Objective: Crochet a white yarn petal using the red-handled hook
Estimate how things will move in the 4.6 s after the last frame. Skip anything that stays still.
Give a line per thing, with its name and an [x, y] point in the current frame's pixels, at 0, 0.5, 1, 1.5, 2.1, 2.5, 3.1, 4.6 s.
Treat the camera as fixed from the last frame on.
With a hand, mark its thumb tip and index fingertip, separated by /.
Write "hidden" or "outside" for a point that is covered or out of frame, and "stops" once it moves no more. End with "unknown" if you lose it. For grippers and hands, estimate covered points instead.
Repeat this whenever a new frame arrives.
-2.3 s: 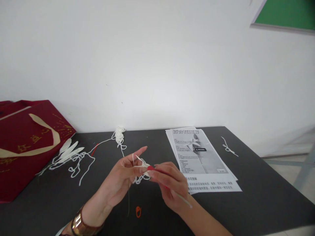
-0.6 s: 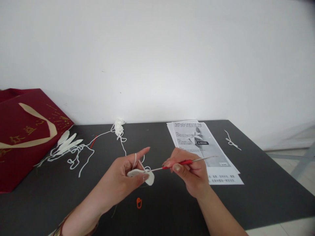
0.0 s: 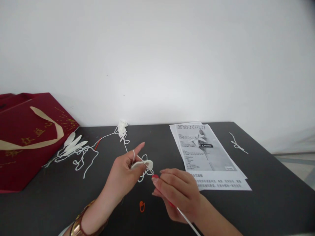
red-handled crochet hook: [161, 186] [162, 175] [162, 179] [179, 170] [183, 163] [172, 154] [172, 154] [171, 168]
white crocheted yarn petal in progress: [145, 165] [146, 160] [145, 158] [148, 167] [151, 177] [150, 162] [150, 159] [144, 169]
left hand: [151, 162]/[147, 146] [148, 159]/[143, 139] [147, 156]/[143, 138] [151, 167]/[149, 169] [154, 178]/[159, 164] [151, 165]/[156, 150] [152, 159]/[152, 144] [145, 167]/[150, 141]
right hand: [160, 193]/[150, 184] [162, 180]/[152, 174] [159, 181]/[150, 174] [173, 170]/[167, 169] [182, 158]/[176, 163] [172, 148]/[166, 152] [171, 149]/[166, 153] [169, 167]/[164, 165]

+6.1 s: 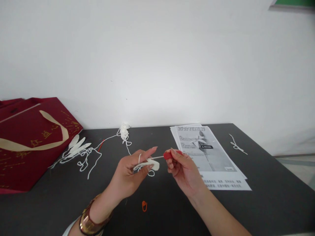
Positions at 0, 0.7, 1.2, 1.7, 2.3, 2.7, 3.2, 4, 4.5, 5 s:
red-handled crochet hook: [171, 155] [171, 160] [169, 172] [172, 159] [174, 158] [175, 159] [175, 158] [175, 159] [177, 165] [179, 169]
white crocheted yarn petal in progress: [152, 165] [151, 160] [148, 163] [145, 166] [142, 170] [142, 171] [145, 169] [145, 175] [140, 187] [141, 186]
left hand: [152, 165]/[157, 149] [155, 158]/[146, 143] [150, 161]/[149, 142] unknown
right hand: [171, 149]/[166, 153] [168, 157]/[162, 157] [165, 172]/[158, 165] [170, 159]/[166, 158] [175, 157]/[169, 158] [175, 157]/[169, 158] [175, 158]/[170, 158] [174, 159]/[170, 160] [177, 166]/[173, 167] [177, 172]/[173, 171]

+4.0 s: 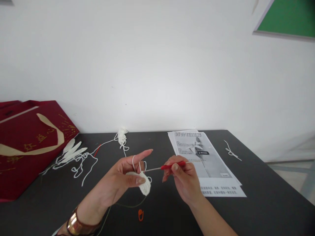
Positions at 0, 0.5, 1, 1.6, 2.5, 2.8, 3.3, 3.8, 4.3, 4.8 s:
red-handled crochet hook: [172, 165] [175, 171] [176, 175] [174, 168] [167, 166] [158, 180] [165, 164] [172, 167] [177, 173] [159, 186]
white crocheted yarn petal in progress: [143, 182] [138, 193] [139, 192] [141, 199] [146, 171] [147, 166] [148, 183] [148, 196] [148, 194] [144, 169]
left hand: [144, 179]/[149, 151] [138, 192]/[153, 161] [139, 194]/[154, 163] [145, 196]/[156, 171] [152, 169]/[149, 167] [151, 164]/[146, 145] [152, 183]/[154, 157] [153, 197]/[160, 172] [151, 194]/[155, 190] [148, 168]/[148, 154]
right hand: [172, 164]/[168, 166] [174, 172]/[171, 173] [175, 178]/[171, 177] [174, 163]/[170, 168] [164, 164]/[160, 163] [157, 181]/[151, 173] [167, 159]/[162, 164] [173, 163]/[170, 170] [173, 174]/[169, 177] [157, 193]/[150, 187]

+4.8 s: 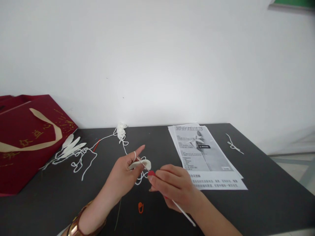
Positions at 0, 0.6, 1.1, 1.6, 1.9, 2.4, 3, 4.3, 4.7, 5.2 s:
red-handled crochet hook: [157, 181] [158, 174] [158, 177] [159, 177] [162, 182] [178, 167] [165, 158] [166, 159] [163, 170] [171, 162]
white crocheted yarn petal in progress: [143, 164] [145, 160] [146, 161] [146, 158] [144, 160] [147, 174] [149, 166] [149, 161] [145, 165] [141, 169]
left hand: [147, 163]/[147, 149] [148, 160]/[145, 143] [146, 161]/[144, 141] [147, 160]/[145, 141] [147, 162]/[148, 156] [147, 177]/[145, 180] [150, 169]/[151, 168] [151, 158]/[144, 141] [146, 162]/[149, 144] [143, 165]/[145, 144]
right hand: [156, 188]/[148, 182] [161, 182]/[150, 176] [162, 185]/[150, 178] [157, 185]/[148, 177] [160, 184]/[151, 177] [174, 165]/[167, 169] [165, 151]/[160, 155] [164, 158]/[159, 157] [162, 172]/[155, 167] [170, 162]/[166, 160]

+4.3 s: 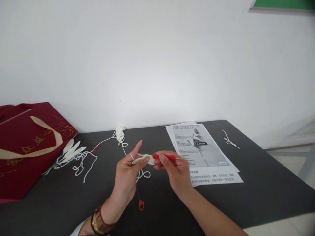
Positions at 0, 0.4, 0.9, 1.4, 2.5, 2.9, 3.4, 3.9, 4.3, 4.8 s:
red-handled crochet hook: [162, 157] [159, 166] [167, 159] [169, 162] [164, 156] [160, 167] [167, 157] [170, 160] [163, 154] [161, 154]
white crocheted yarn petal in progress: [147, 159] [143, 164] [139, 167] [133, 177] [145, 161] [144, 165] [137, 168] [131, 178] [141, 168] [148, 163]
left hand: [149, 157]/[142, 141] [143, 160]/[146, 143] [140, 163]/[143, 143] [135, 174]/[145, 151] [148, 157]/[141, 139] [145, 161]/[146, 141] [138, 166]/[145, 141] [132, 175]/[147, 147] [145, 168]/[146, 144] [151, 159]/[145, 140]
right hand: [160, 156]/[156, 155] [159, 169]/[151, 164] [165, 158]/[162, 157] [168, 162]/[164, 162] [162, 155]/[157, 154] [159, 167]/[151, 163] [167, 157]/[163, 157] [170, 159]/[166, 160] [165, 149]/[160, 152] [161, 151]/[158, 152]

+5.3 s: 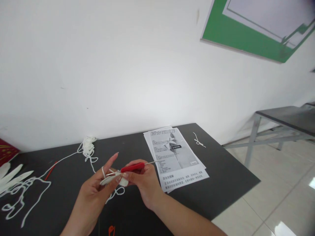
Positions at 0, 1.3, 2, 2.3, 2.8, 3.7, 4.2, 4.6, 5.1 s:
red-handled crochet hook: [133, 167] [133, 171] [134, 167] [132, 166] [133, 165] [135, 166] [132, 171] [135, 171] [140, 174]
white crocheted yarn petal in progress: [117, 178] [118, 182] [119, 176] [116, 176] [117, 180] [117, 179] [114, 185] [113, 204] [113, 206]
left hand: [122, 173]/[115, 155] [119, 176]/[120, 160] [120, 173]/[116, 153] [116, 171]/[113, 152] [118, 178]/[116, 153] [119, 177]/[116, 155] [112, 184]/[116, 157] [113, 200]/[121, 170] [115, 201]/[123, 171]
right hand: [122, 175]/[127, 167] [119, 179]/[126, 173] [127, 167]/[129, 168] [131, 163]/[129, 165] [133, 161]/[132, 164] [133, 164]/[129, 166] [131, 171]/[129, 171] [136, 164]/[134, 171] [139, 173]/[136, 178]

